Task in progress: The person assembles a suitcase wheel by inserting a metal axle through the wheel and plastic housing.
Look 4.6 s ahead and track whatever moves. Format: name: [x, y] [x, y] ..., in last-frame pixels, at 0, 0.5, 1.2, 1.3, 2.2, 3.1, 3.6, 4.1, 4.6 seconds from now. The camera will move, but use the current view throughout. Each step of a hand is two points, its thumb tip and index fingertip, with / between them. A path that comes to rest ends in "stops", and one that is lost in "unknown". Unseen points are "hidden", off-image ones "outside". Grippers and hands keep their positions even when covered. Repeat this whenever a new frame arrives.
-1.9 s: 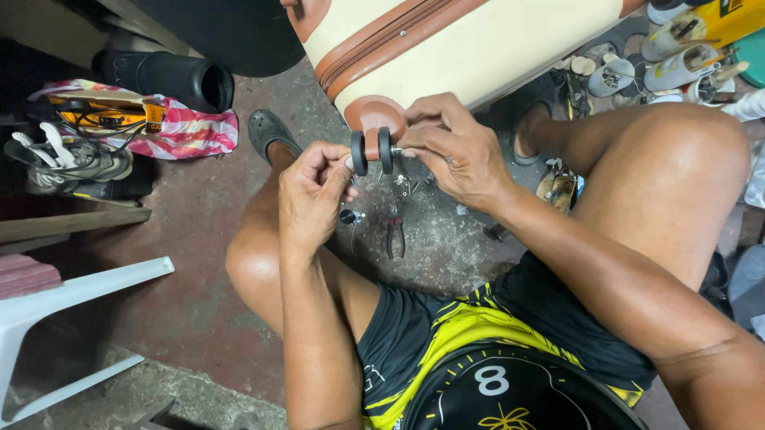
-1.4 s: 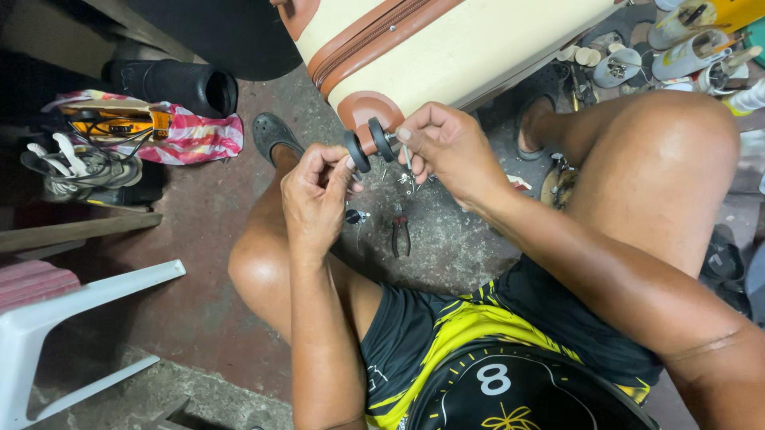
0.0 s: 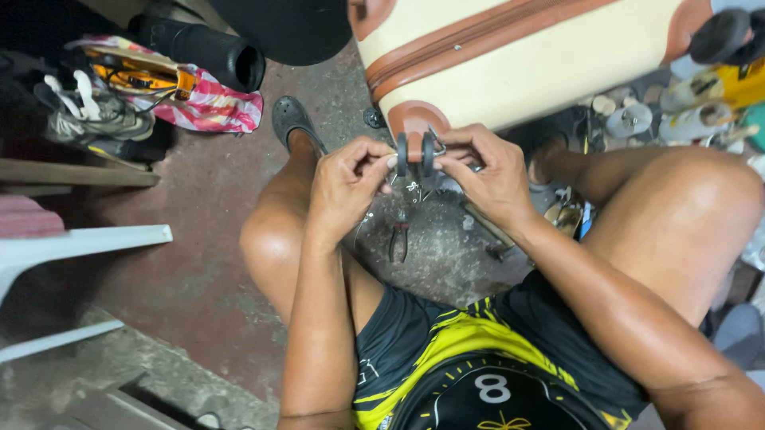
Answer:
silver hex key: [392, 165] [387, 166] [379, 150] [374, 152] [368, 148] [379, 160] stops
silver hex key: [438, 143] [438, 143] [438, 143] [446, 138] [465, 164] [463, 168] [447, 173] stops
left hand: [392, 158]/[392, 160] [385, 163]/[382, 163] [371, 151]/[376, 148] [370, 152]/[375, 154] [364, 157]/[369, 151] [375, 168]/[376, 161] [379, 162]/[382, 163] [383, 167]/[382, 164] [380, 167]/[376, 158]
right hand: [443, 162]/[444, 145] [438, 153]/[432, 143] [458, 133]/[456, 133] [463, 129]/[457, 128] [472, 142]/[463, 139] [464, 138]/[469, 137] [446, 148]/[454, 143] stops

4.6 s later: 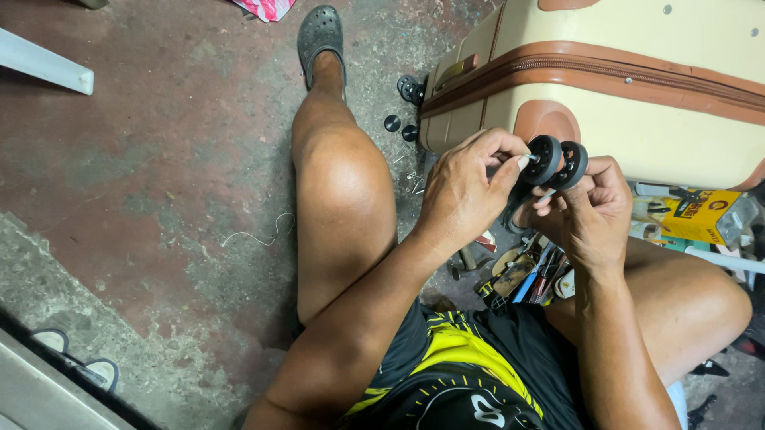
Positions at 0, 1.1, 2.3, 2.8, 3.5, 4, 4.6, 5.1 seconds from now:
black twin suitcase caster wheel: [555, 162] [556, 163] [554, 166] [555, 167] [552, 167] [529, 159] [510, 151] [525, 155]
silver hex key: [531, 158] [532, 158] [533, 162] [531, 163] [531, 163] [509, 153] [480, 168] [493, 176]
silver hex key: [545, 197] [544, 199] [543, 200] [541, 200] [538, 204] [551, 181] [567, 172] [565, 176]
left hand: [521, 163]/[520, 152] [524, 162]/[524, 157] [522, 162]/[521, 156] [524, 165]/[522, 164] [527, 164]/[521, 160] [511, 155]/[510, 152] [491, 145]/[485, 151] [492, 156]/[494, 154]
right hand: [568, 175]/[569, 173] [566, 176]/[567, 175] [566, 177]/[566, 176] [563, 178]/[564, 177] [561, 182]/[562, 180] [568, 180]/[569, 175] [583, 178]/[573, 172] [575, 186]/[566, 175]

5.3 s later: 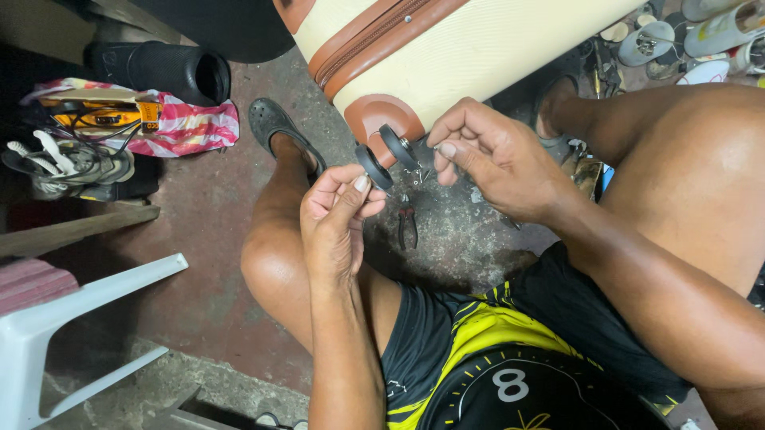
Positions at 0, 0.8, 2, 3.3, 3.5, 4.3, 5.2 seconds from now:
silver hex key: [378, 189] [374, 186] [367, 194] [368, 196] [367, 197] stops
silver hex key: [421, 141] [412, 141] [415, 147] [427, 184] [426, 189] [420, 137] [421, 177]
left hand: [362, 179]/[365, 169] [357, 169]/[369, 169] [358, 166]/[363, 167] [367, 170]/[366, 170] [365, 167]/[364, 167] [361, 167]/[363, 168] [358, 163]/[360, 164]
right hand: [444, 148]/[433, 139] [424, 154]/[415, 145] [421, 152]/[418, 144] [437, 192]/[417, 161] [433, 195]/[422, 155] [415, 165]/[422, 166] [421, 167]/[416, 171]

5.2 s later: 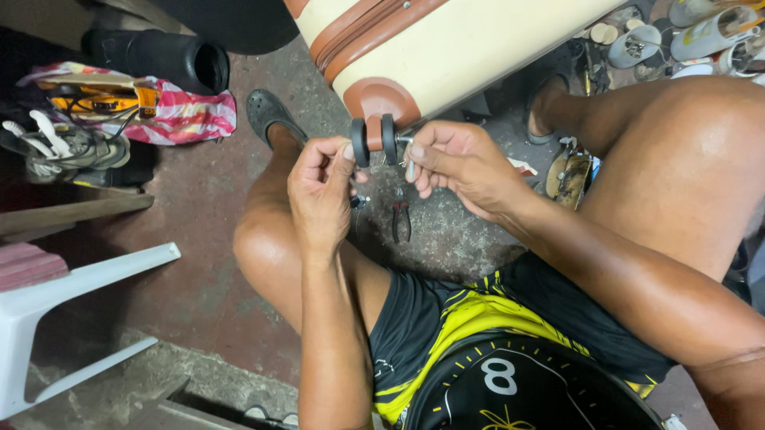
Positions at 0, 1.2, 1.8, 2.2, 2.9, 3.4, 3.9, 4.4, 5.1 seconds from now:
black twin suitcase caster wheel: [374, 141] [366, 154] [369, 149] [372, 145] [375, 153] [376, 150] [372, 149] [372, 144] [378, 151]
silver hex key: [411, 160] [405, 137] [398, 142] [408, 154] [413, 130] [416, 145] [402, 149] [410, 162] [406, 152]
left hand: [351, 148]/[354, 149] [342, 158]/[342, 160] [346, 158]/[347, 159] [350, 154]/[351, 155] stops
right hand: [411, 150]/[407, 154] [398, 152]/[408, 136] [402, 148]/[401, 150] [408, 174]/[401, 140] [408, 147]/[412, 132] [417, 147]/[409, 128] [414, 154]/[407, 143] [403, 143]/[405, 144] [418, 160]/[409, 144]

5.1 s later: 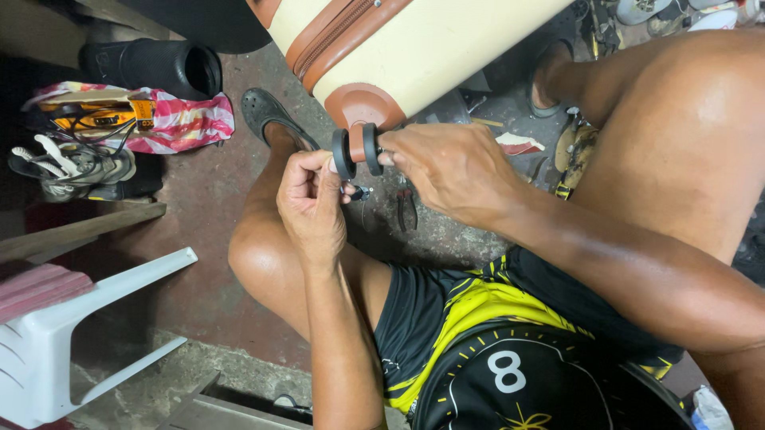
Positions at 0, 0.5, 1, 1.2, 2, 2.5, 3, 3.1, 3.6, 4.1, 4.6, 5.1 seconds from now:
silver hex key: hidden hidden hidden hidden [350, 185] [347, 191] [339, 187] [339, 190] [336, 193] [335, 191] [335, 191] [346, 180]
silver hex key: [384, 150] [377, 135] [390, 137] [389, 107] [372, 117] [390, 128] [412, 143] [421, 145] [396, 128] [386, 136] [382, 136] [398, 148]
left hand: [335, 161]/[336, 163] [330, 158]/[343, 176] [334, 160]/[348, 172] [339, 160]/[352, 177] [335, 157]/[346, 175] [335, 160]/[350, 176] [329, 157]/[345, 175] stops
right hand: [397, 156]/[386, 141] [375, 140]/[401, 144] [371, 106]/[400, 164] [383, 116]/[401, 139] [374, 126]/[372, 136] [415, 126]/[393, 114] [424, 139]/[403, 139] [429, 133]/[406, 144] [408, 133]/[401, 117] [404, 138]/[395, 126] [398, 143]/[389, 131] [395, 130]/[387, 131]

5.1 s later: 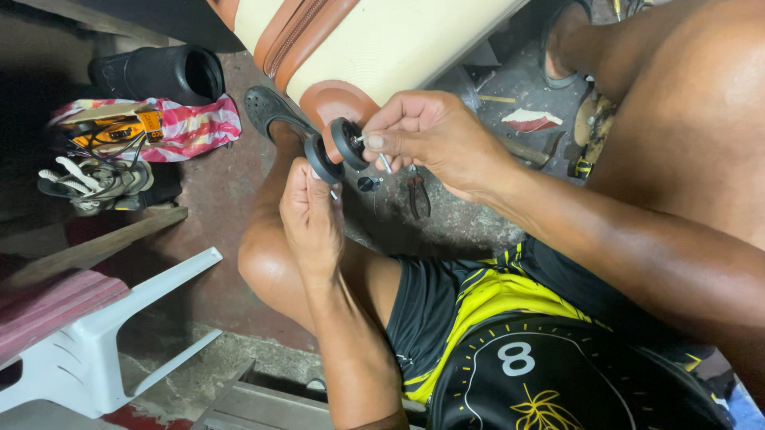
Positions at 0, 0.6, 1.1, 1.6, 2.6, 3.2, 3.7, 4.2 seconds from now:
black twin suitcase caster wheel: [336, 152] [342, 146] [346, 153] [343, 165] [342, 158] stops
silver hex key: [332, 192] hidden hidden hidden [344, 205] [341, 202] hidden hidden
silver hex key: [381, 156] [367, 136] [392, 148] [407, 170] [372, 141] [368, 142] [392, 130] [381, 139]
left hand: [318, 169]/[331, 183] [326, 170]/[337, 181] [328, 181]/[326, 182] [322, 178]/[325, 191] [324, 175]/[336, 190] [329, 174]/[340, 197] [326, 180]/[333, 190] [321, 175]/[334, 190]
right hand: [375, 140]/[369, 139] [371, 134]/[372, 141] [372, 127]/[377, 130] [390, 176]/[366, 153] [390, 140]/[373, 127] [393, 152]/[345, 115] [405, 125]/[409, 120] [391, 142]/[382, 133]

